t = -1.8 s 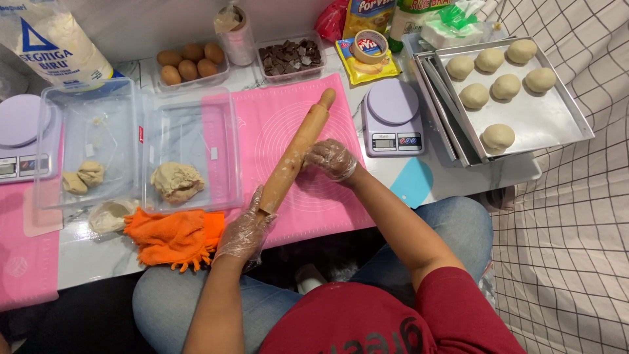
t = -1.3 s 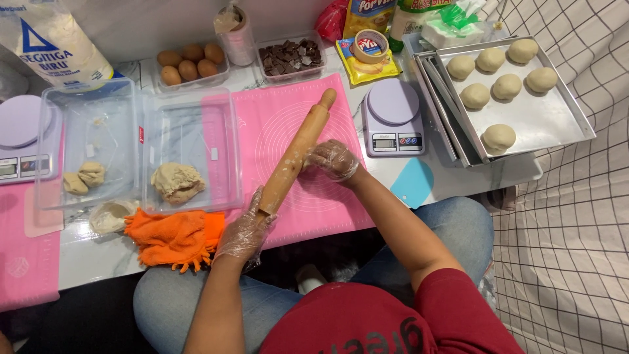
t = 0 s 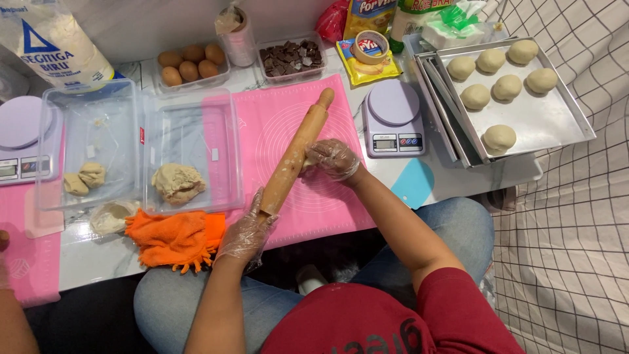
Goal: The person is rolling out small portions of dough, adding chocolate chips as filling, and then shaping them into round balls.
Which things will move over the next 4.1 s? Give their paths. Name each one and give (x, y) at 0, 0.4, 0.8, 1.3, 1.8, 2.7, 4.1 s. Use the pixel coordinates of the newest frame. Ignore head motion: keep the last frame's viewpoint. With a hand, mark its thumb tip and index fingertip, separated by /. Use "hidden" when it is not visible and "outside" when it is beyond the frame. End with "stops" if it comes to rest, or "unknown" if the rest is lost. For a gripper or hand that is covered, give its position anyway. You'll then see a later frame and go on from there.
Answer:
left hand: (276, 222)/(261, 186) (276, 220)/(261, 187) (278, 220)/(261, 189) (282, 221)/(266, 188) (278, 218)/(260, 187) (279, 216)/(262, 187) (260, 213)/(256, 199)
right hand: (309, 161)/(305, 154) (313, 156)/(310, 155) (314, 157)/(309, 153) (311, 168)/(304, 158) (310, 175)/(301, 166) (315, 169)/(311, 164) (320, 176)/(310, 165)

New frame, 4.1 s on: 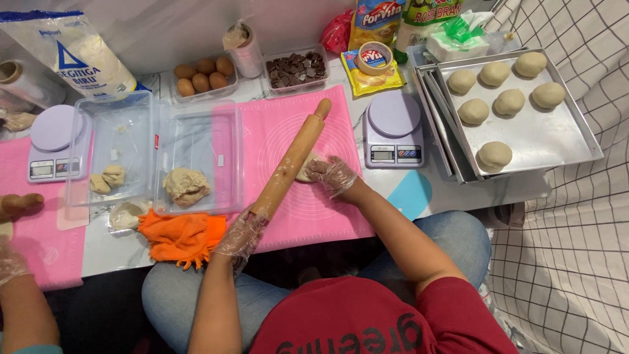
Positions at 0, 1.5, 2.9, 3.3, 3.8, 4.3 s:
wooden rolling pin: (287, 168) (290, 170) (293, 165) (297, 158) (296, 157) (291, 155)
left hand: (258, 218)/(256, 205) (285, 223)/(255, 197) (299, 215)/(277, 200) (285, 198)/(275, 179) (280, 188)/(272, 182) (278, 191)/(268, 173)
right hand: (318, 185)/(308, 174) (326, 173)/(310, 154) (332, 160)/(333, 139) (291, 181)/(304, 155) (293, 183)/(307, 155) (288, 189)/(304, 160)

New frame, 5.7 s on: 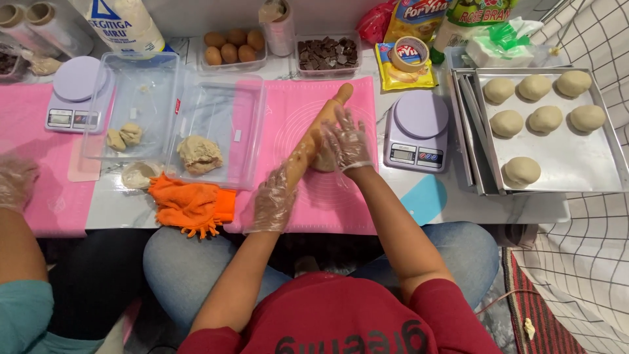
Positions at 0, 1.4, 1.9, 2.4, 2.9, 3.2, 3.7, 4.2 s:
wooden rolling pin: (309, 146) (331, 170) (303, 156) (311, 160) (331, 175) (317, 163) (303, 149) (321, 163)
left hand: (294, 190)/(281, 165) (308, 211)/(303, 189) (269, 195)/(259, 176) (287, 199)/(272, 177) (311, 221)/(296, 191) (287, 199)/(280, 182) (287, 195)/(270, 176) (303, 207)/(288, 183)
right hand: (326, 135)/(322, 120) (338, 166)/(333, 146) (339, 120)/(310, 101) (313, 145)/(306, 131) (341, 172)/(336, 150) (326, 139)/(311, 119) (273, 120)/(272, 99) (310, 151)/(308, 132)

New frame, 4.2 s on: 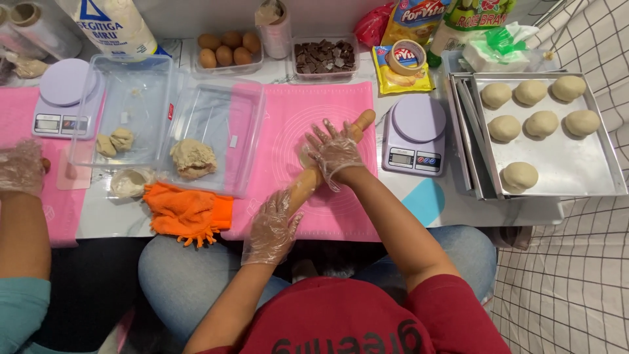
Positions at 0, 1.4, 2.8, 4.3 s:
wooden rolling pin: (318, 169) (273, 149) stops
left hand: (302, 214)/(285, 190) (288, 189)/(264, 172) (309, 243)/(309, 228) (326, 237)/(326, 208)
right hand: (307, 157)/(305, 137) (369, 175)/(368, 161) (407, 154)/(416, 143) (334, 59)/(331, 56)

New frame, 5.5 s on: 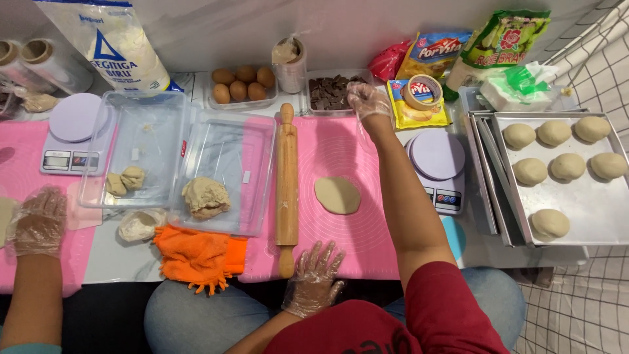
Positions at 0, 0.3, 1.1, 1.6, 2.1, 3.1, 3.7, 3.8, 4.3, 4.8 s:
dark chocolate pieces: (353, 97) (345, 183) (337, 197) stops
left hand: (341, 284)/(344, 253) (339, 285)/(344, 255) (335, 287)/(343, 258) (336, 287)/(344, 260) (337, 288)/(345, 260) (344, 289)/(343, 259) (334, 229)/(331, 209) (334, 216)/(326, 195) (317, 198)/(312, 175) (313, 196)/(317, 187)
right hand: (348, 101)/(347, 92) (346, 184)/(346, 175) (353, 194)/(354, 192) (348, 204)/(349, 197) (346, 206)/(347, 195) (343, 195)/(342, 191) (381, 219)/(382, 211) (377, 223)/(377, 214) (354, 203)/(348, 188) (336, 211)/(330, 193)

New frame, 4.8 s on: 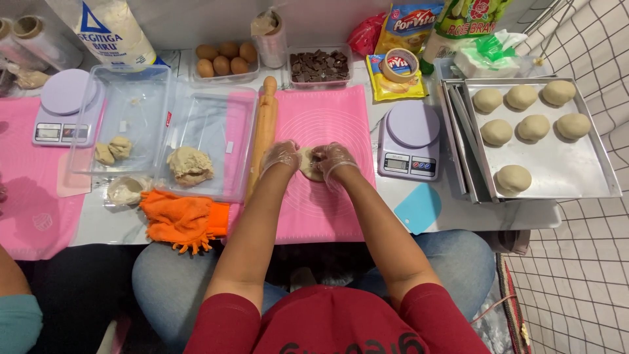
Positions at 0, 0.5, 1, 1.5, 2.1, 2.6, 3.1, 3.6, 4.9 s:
small portion of dough: (313, 164) (313, 164) (314, 167) (322, 165) stops
dark chocolate pieces: (316, 157) (317, 157) (320, 160) (322, 163) (322, 166) stops
left hand: (293, 159)/(298, 152) (299, 156)/(302, 153) (306, 161)/(312, 158) (312, 173)/(313, 166) (311, 174)/(309, 170) (311, 174)/(311, 165) (313, 171)/(315, 164) (314, 174)/(310, 164) (311, 177)/(315, 171)
right hand: (313, 171)/(309, 155) (311, 173)/(311, 154) (315, 170)/(313, 151) (324, 156)/(317, 150) (318, 158)/(320, 154) (325, 153)/(335, 146) (337, 160)/(337, 154) (334, 161)/(340, 159) (332, 171)/(335, 167)

